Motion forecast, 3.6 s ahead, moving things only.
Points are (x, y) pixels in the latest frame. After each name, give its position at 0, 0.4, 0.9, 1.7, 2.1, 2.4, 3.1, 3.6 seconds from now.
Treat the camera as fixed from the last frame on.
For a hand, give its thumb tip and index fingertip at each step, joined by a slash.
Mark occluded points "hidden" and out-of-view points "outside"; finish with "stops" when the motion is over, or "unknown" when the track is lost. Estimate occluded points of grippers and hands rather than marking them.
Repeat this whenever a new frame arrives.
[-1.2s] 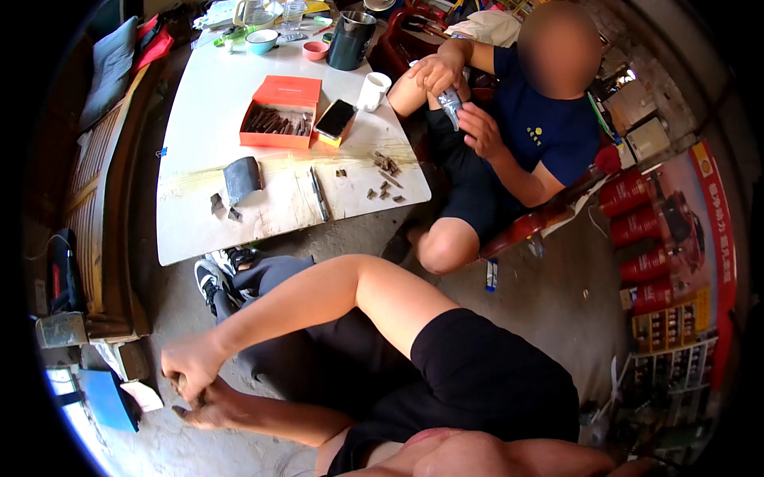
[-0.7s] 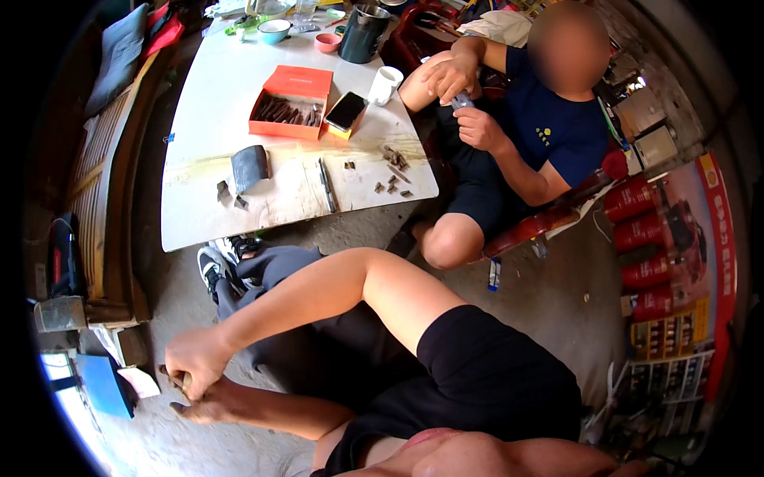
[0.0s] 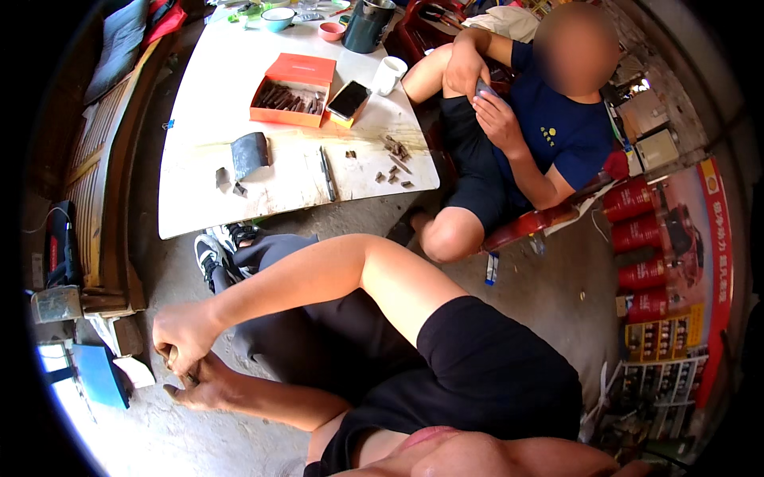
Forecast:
small brown wooden stick: (178, 367) (171, 377) (171, 369) (176, 379) (166, 371) (161, 376) (171, 380) (169, 372)
right hand: (181, 375)/(177, 359) (193, 390)/(187, 374) (180, 378)/(177, 359) (181, 388)/(178, 368) (175, 382)/(172, 365) (176, 390)/(169, 373) (181, 392)/(175, 375) (175, 384)/(168, 364)

